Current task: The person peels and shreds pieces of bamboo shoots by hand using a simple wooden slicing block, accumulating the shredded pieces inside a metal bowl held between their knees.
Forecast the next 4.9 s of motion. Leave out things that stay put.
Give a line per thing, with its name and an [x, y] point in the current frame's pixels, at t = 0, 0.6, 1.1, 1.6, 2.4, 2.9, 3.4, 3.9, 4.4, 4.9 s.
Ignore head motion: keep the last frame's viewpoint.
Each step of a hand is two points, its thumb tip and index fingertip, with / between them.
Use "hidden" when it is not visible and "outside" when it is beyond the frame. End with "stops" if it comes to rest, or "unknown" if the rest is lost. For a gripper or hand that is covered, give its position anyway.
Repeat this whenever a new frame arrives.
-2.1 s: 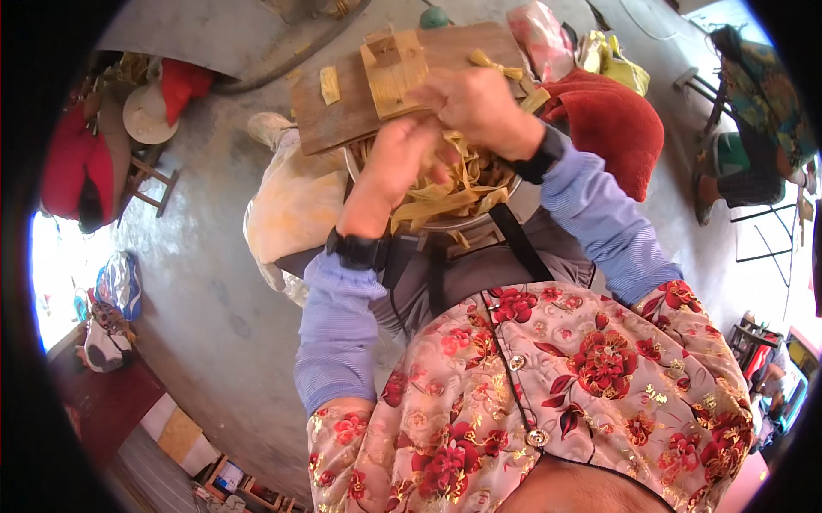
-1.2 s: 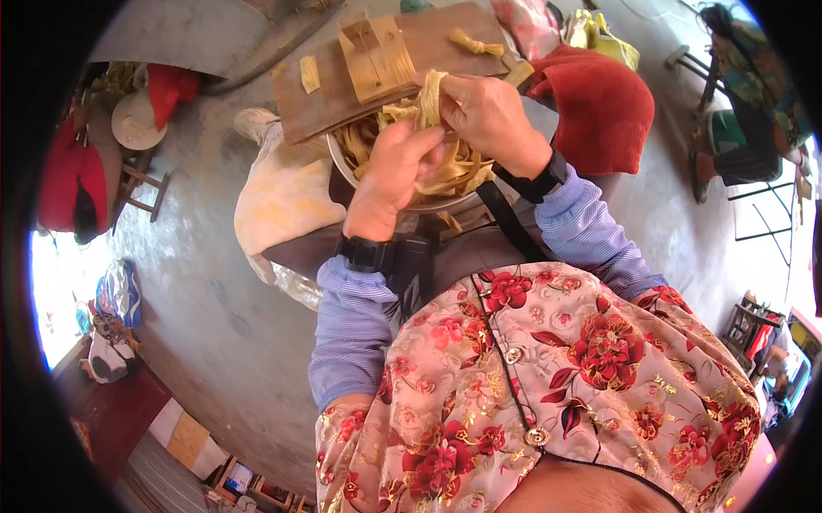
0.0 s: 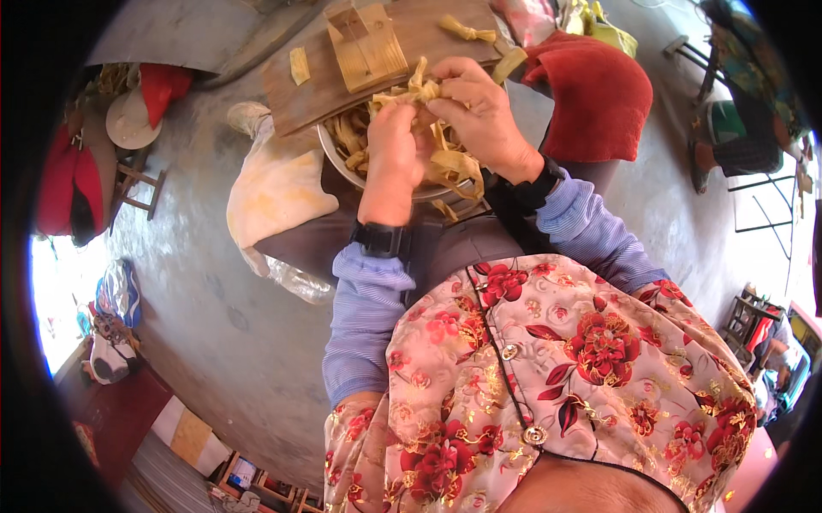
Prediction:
long pale yellow strip: [423, 95] [406, 111] [384, 81] [373, 64] [434, 387] [422, 82] [431, 145] [412, 94] [430, 112] [436, 85]
left hand: [412, 101]/[422, 101] [411, 129]/[409, 132] [364, 93]/[375, 89] [340, 68]/[334, 71] [394, 364]/[434, 322] [430, 114]/[433, 103] [420, 161]/[426, 130] [414, 120]/[423, 124] [424, 117]/[428, 127] [405, 112]/[423, 122]
right hand: [437, 106]/[435, 100] [428, 142]/[409, 105] [411, 71]/[405, 68] [408, 48]/[405, 43] [512, 367]/[503, 367] [427, 81]/[437, 81] [422, 136]/[403, 147] [422, 94]/[424, 90] [443, 114]/[444, 110] [458, 57]/[455, 55]

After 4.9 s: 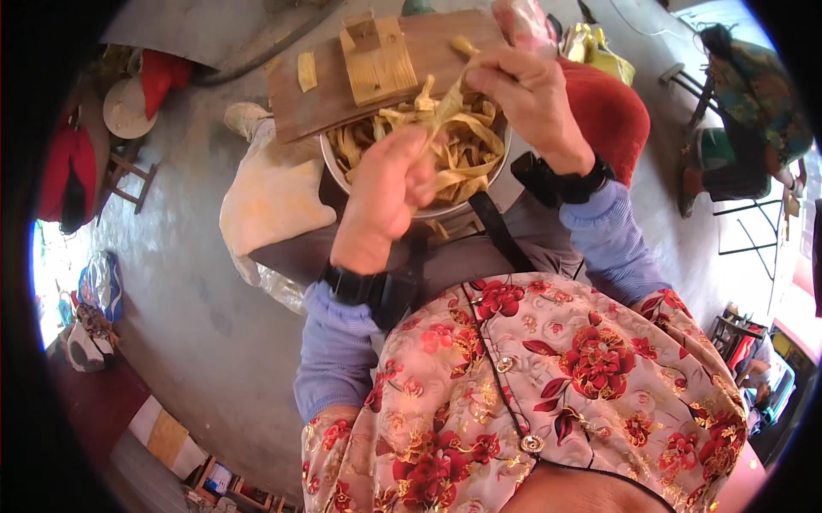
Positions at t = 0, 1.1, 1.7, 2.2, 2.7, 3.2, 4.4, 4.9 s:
long pale yellow strip: [448, 105] [386, 65] [403, 112] [441, 245] [425, 103] [434, 129] [430, 111] [419, 94]
left hand: [415, 129]/[432, 141] [353, 72]/[358, 73] [409, 110]/[418, 106] [427, 106]/[448, 112] [431, 132]/[437, 127] [441, 142]/[439, 108] [391, 128]/[391, 122] [392, 105]/[391, 96]
right hand: [474, 79]/[470, 77] [428, 51]/[428, 49] [410, 84]/[399, 69] [447, 228]/[434, 243] [436, 104]/[440, 96] [429, 133]/[418, 132] [474, 113]/[471, 98] [438, 91]/[419, 80]

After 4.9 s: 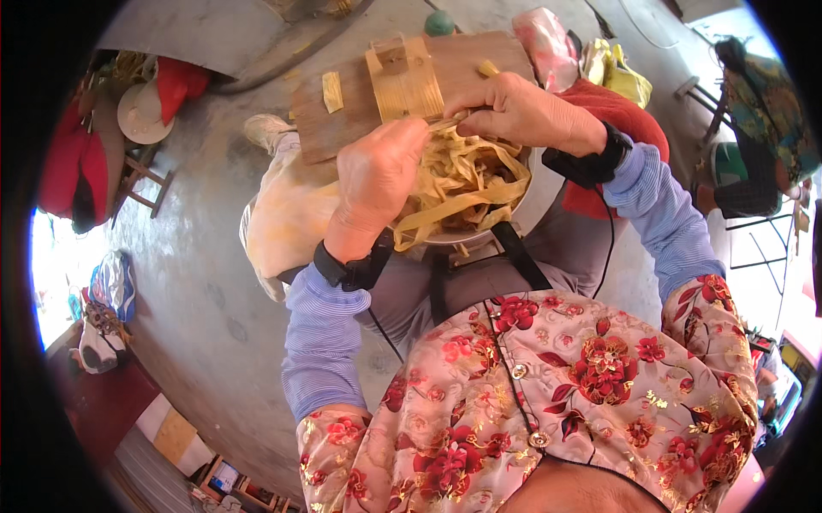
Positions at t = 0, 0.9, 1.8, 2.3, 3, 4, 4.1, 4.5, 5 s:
long pale yellow strip: [443, 124] [412, 118] [512, 271] [461, 139] [448, 121] [453, 151] [453, 147] [452, 170] [407, 107]
left hand: [417, 135]/[416, 126] [366, 112]/[374, 107] [466, 198]/[483, 186] [451, 160]/[457, 149] [449, 130]/[449, 133] [439, 158]/[441, 181] [438, 167]/[447, 173] [430, 187]/[429, 209] [388, 112]/[391, 118]
right hand: [462, 122]/[443, 110] [442, 132]/[422, 113] [497, 272]/[484, 273] [465, 144]/[473, 141] [462, 134]/[463, 127] [462, 169]/[441, 139] [464, 167]/[441, 136] [481, 189]/[462, 174] [431, 104]/[431, 98]

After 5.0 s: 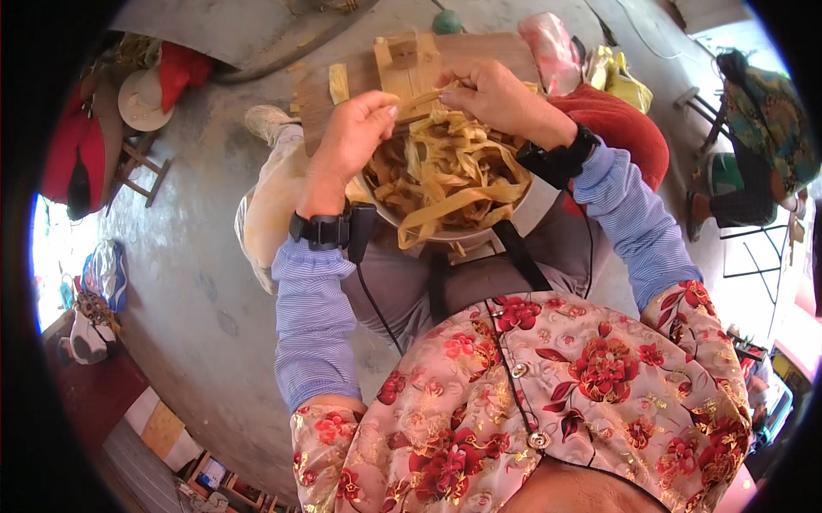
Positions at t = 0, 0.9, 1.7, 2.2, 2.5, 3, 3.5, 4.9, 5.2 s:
long pale yellow strip: [419, 103] [436, 146] [469, 153] [462, 163] [461, 162] [455, 185] [466, 174] [450, 153] [461, 151]
left hand: [400, 106]/[402, 112] [438, 131]/[448, 147] [461, 173]/[476, 169] [470, 186]/[470, 188] [470, 188]/[473, 185] [454, 199]/[455, 169] [461, 184]/[459, 165] [435, 176]/[434, 172] [435, 170]/[431, 169]
right hand: [443, 101]/[443, 95] [436, 100]/[440, 91] [467, 161]/[455, 144] [478, 170]/[472, 164] [475, 168]/[454, 150] [468, 192]/[448, 195] [463, 175]/[455, 175] [467, 146]/[456, 140] [486, 157]/[482, 147]

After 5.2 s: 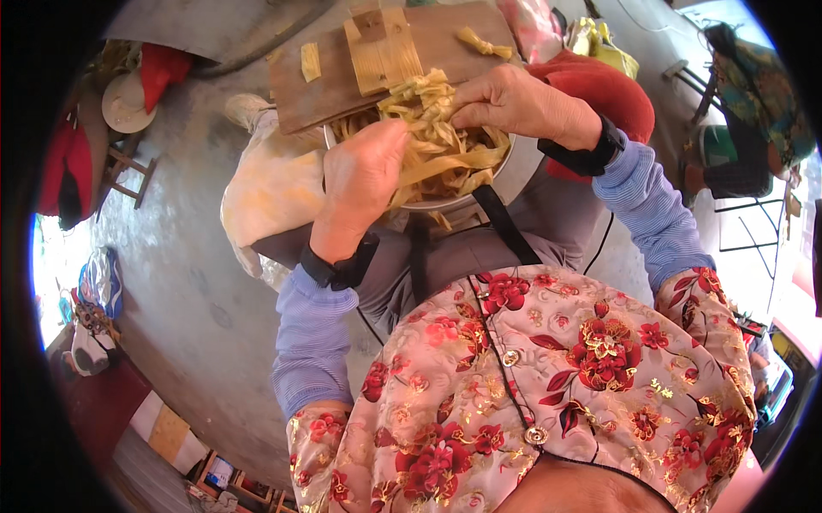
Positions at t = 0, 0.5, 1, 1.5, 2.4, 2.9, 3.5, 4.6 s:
long pale yellow strip: [430, 118] [389, 71] [379, 92] [408, 154] [438, 102] [447, 85] [441, 163] [403, 110]
left hand: [404, 139]/[400, 139] [361, 80]/[371, 76] [361, 94]/[362, 97] [379, 131]/[387, 137] [429, 125]/[429, 113] [403, 141]/[404, 114] [377, 123]/[414, 119] [406, 112]/[413, 113]
right hand: [457, 121]/[454, 114] [414, 57]/[410, 59] [414, 84]/[413, 74] [416, 170]/[428, 177] [426, 102]/[424, 90] [432, 119]/[424, 113] [425, 155]/[403, 155] [438, 175]/[428, 164]

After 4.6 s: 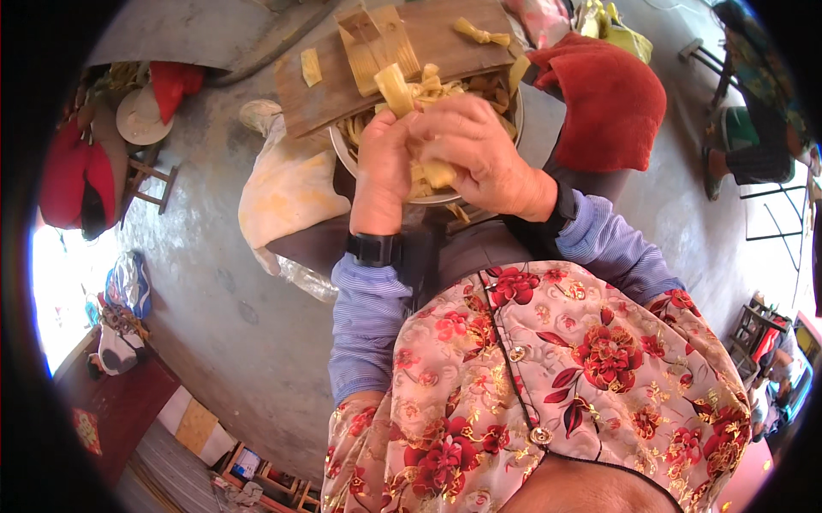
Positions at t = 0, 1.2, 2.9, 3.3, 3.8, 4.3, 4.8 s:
long pale yellow strip: [403, 105] [437, 136] [396, 82] [380, 60] [384, 53] hidden hidden
left hand: [409, 107]/[416, 107] [429, 140]/[434, 120] [375, 83]/[374, 81] [362, 66]/[364, 63] [367, 61]/[369, 59] [371, 113]/[370, 104] [385, 115]/[386, 111]
right hand: [442, 169]/[429, 159] [440, 137]/[438, 137] [416, 68]/[409, 70] [404, 47]/[404, 45] [409, 46]/[406, 42] outside [443, 87]/[440, 81]

